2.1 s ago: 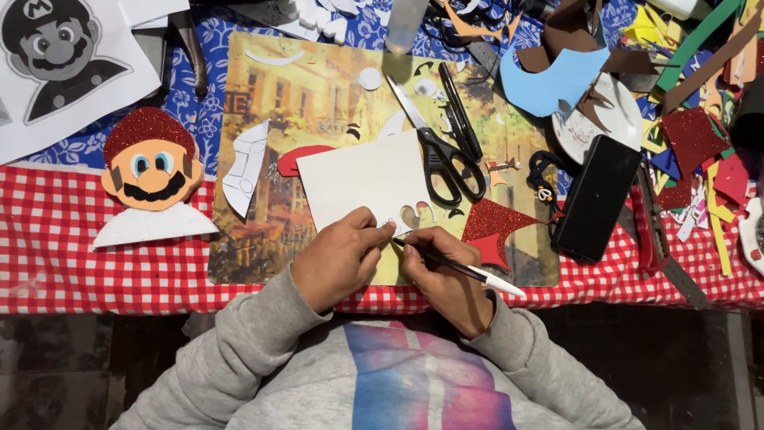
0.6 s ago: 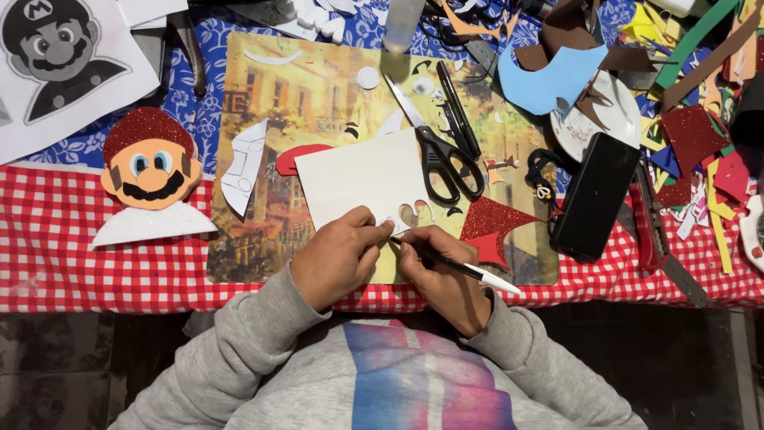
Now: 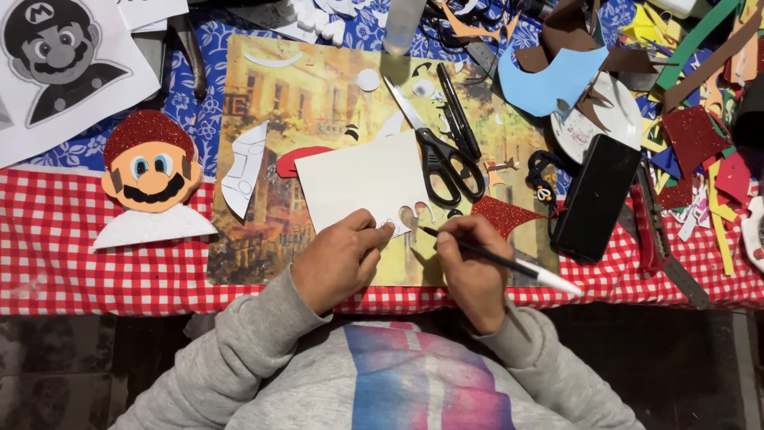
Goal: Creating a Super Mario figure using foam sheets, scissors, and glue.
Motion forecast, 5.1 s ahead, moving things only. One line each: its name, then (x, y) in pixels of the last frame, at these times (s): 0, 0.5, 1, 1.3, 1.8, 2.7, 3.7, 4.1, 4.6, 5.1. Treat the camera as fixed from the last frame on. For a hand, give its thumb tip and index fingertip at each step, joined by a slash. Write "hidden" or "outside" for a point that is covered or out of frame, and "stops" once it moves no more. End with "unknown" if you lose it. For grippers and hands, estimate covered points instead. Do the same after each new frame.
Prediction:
black pen with white cap: (499, 259) (470, 251) (475, 250) (475, 247) (473, 247) (473, 247) (468, 245) (458, 237) (464, 231) (458, 226)
left hand: (378, 250)/(394, 228) (380, 252)/(393, 228) (380, 252)/(393, 228) (384, 250)/(394, 226) (385, 251)/(393, 226) (386, 250)/(393, 227) (377, 271)/(392, 225) (375, 271)/(390, 228) (382, 275)/(391, 228) (381, 273)/(391, 230)
right hand: (439, 234)/(441, 230) (415, 241)/(417, 236) (419, 238)/(421, 235) (421, 232)/(422, 229) (418, 233)/(421, 228) (418, 239)/(419, 235) (415, 230)/(417, 224) (404, 228)/(405, 222) (410, 221)/(408, 216) (403, 222)/(403, 221)

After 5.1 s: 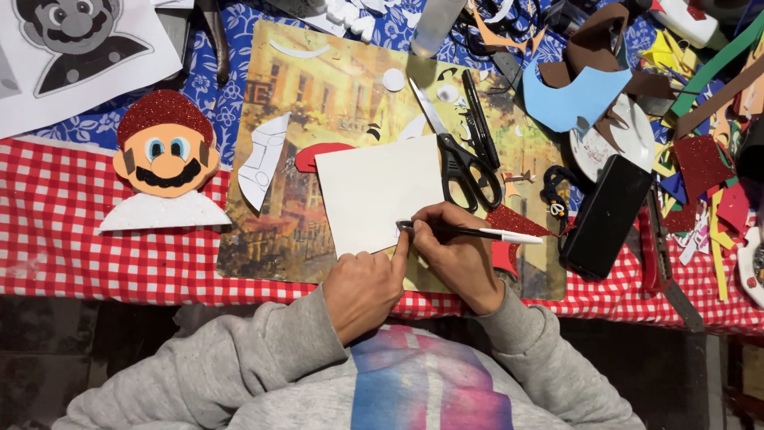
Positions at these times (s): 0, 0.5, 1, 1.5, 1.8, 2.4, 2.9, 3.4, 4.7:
black pen with white cap: (470, 232) (468, 228) (488, 258) (481, 283) (474, 245) (462, 248) (461, 245) (472, 243) (511, 156)
left hand: (388, 273)/(401, 231) (388, 276)/(399, 233) (397, 271)/(401, 228) (386, 218)/(400, 219) (381, 212)/(397, 218) (381, 212)/(397, 216) (380, 213)/(396, 217) (380, 212)/(397, 217) (372, 247)/(371, 234)
right hand: (416, 224)/(415, 222) (414, 223)/(414, 222) (446, 226)/(436, 214) (450, 252)/(437, 235) (425, 245)/(420, 235) (409, 239)/(409, 225) (411, 239)/(411, 230) (426, 240)/(423, 235) (490, 181)/(511, 185)

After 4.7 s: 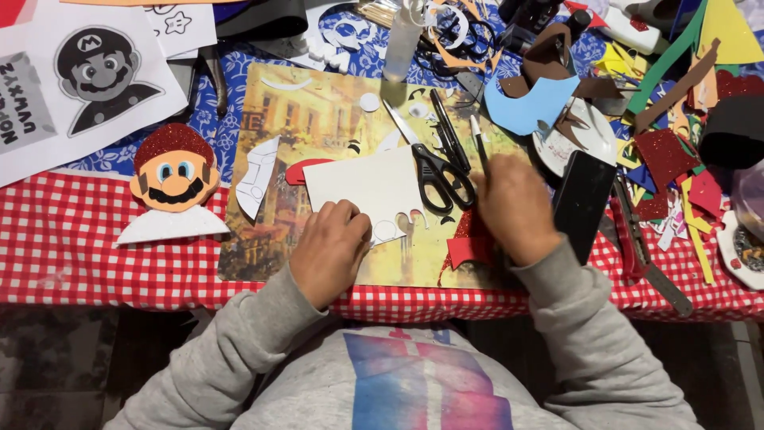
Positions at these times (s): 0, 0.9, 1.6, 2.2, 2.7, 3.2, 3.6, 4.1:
black pen with white cap: (481, 150) (508, 168) stops
black-handled scissors: (426, 159) (484, 204) (463, 283) (458, 272) (457, 269) (455, 271) stops
white foam sheet: (365, 197) (378, 206) (376, 182) (389, 204) stops
left hand: (367, 246)/(365, 233) (351, 218)/(311, 195) (344, 246)/(332, 228) (359, 259)/(353, 252) (359, 258)/(353, 251) (351, 255)/(347, 250) (341, 247)/(336, 236) (344, 245)/(340, 233)
right hand: (470, 179)/(490, 182) (500, 241)/(502, 209) (486, 330)/(435, 285) (472, 325)/(424, 278) (462, 314)/(429, 283) (457, 318)/(433, 292) (456, 325)/(431, 294) (462, 326)/(430, 297)

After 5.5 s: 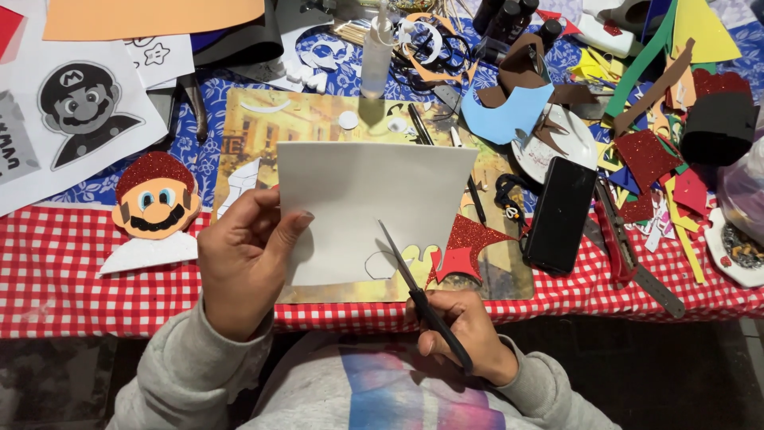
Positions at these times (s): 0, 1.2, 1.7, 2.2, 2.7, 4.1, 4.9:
white foam sheet: (369, 211) (393, 201) (402, 207) (429, 188) (427, 182) (438, 211) (445, 210)
left hand: (304, 218)/(300, 199) (335, 181)/(335, 161) (351, 178)/(354, 161) (286, 141)/(316, 136) (394, 244)/(395, 232) (388, 246)/(381, 253) (383, 235)/(376, 242)
right hand: (423, 345)/(411, 320) (424, 352)/(416, 333) (421, 355)/(416, 334) (428, 346)/(420, 325) (422, 334)/(408, 310) (430, 335)/(411, 313) (454, 333)/(409, 312)

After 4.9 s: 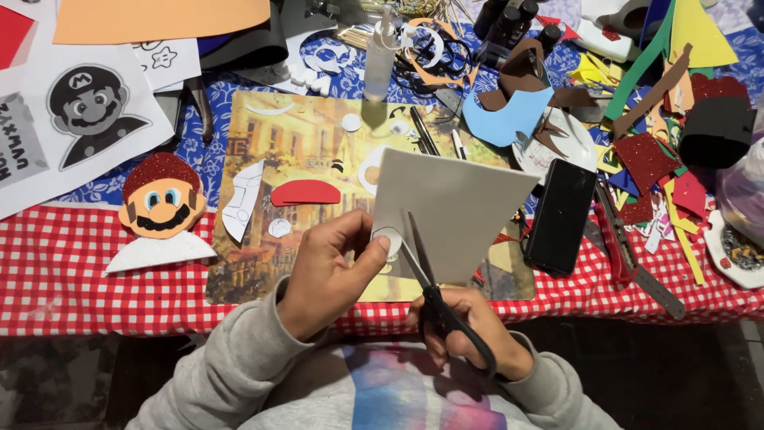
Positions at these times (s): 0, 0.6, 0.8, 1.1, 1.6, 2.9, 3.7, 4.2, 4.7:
white foam sheet: (448, 217) (450, 220) (451, 220) (453, 223) (452, 222) (450, 231) (448, 234) (461, 234) (462, 245)
left hand: (386, 242)/(380, 248) (394, 249)/(396, 246) (393, 249)/(396, 247) (394, 252)/(394, 246) (396, 253)/(398, 241) (390, 252)/(385, 256) (391, 249)/(384, 254) (401, 248)/(389, 252) (403, 255)/(392, 259)
right hand: (457, 340)/(412, 319) (439, 333)/(410, 316) (439, 334)/(411, 317) (440, 334)/(410, 317) (442, 334)/(411, 317) (440, 339)/(413, 317) (437, 338)/(415, 318) (446, 334)/(413, 317) (448, 334)/(415, 312)

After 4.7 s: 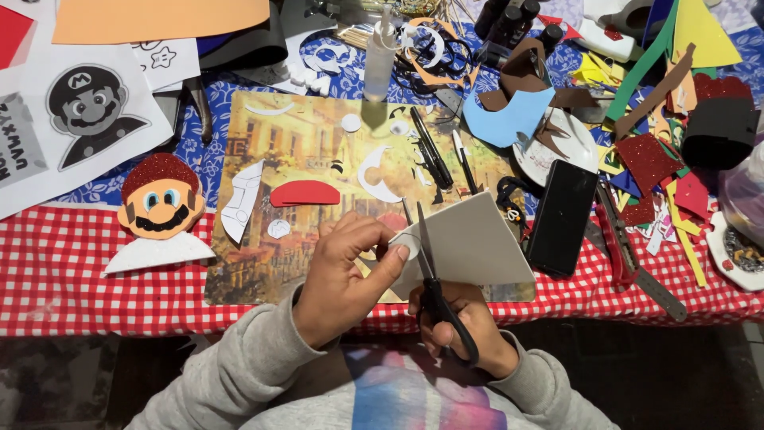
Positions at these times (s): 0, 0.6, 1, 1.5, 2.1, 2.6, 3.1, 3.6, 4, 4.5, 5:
black-handled scissors: (431, 284) (430, 283) (430, 285) (431, 281) (430, 280) (430, 279) (430, 283) (431, 284) (453, 266) (464, 270) (465, 276)
white foam sheet: (463, 245) (458, 246) (452, 253) (453, 260) (454, 260) (453, 259) (449, 263) (445, 260) (428, 224) (395, 228) (395, 228)
small white foam circle: hidden hidden hidden hidden hidden hidden (403, 255) (400, 252) (393, 236) (399, 254) (405, 272)
left hand: (404, 255)/(392, 258) (401, 254)/(391, 255) (397, 249)/(386, 252) (401, 257)/(393, 255) (403, 255)/(395, 257) (403, 256)/(395, 257) (399, 259)/(390, 262) (394, 254)/(387, 255) (388, 244)/(381, 237) (402, 284)/(386, 272) (408, 288)/(412, 277)
right hand: (448, 334)/(415, 311) (444, 330)/(416, 308) (448, 334)/(414, 315) (448, 331)/(414, 315) (446, 330)/(411, 311) (443, 327)/(415, 307) (438, 332)/(420, 311) (437, 331)/(422, 313) (447, 299)/(432, 280) (458, 314)/(440, 298) (457, 320)/(441, 307)

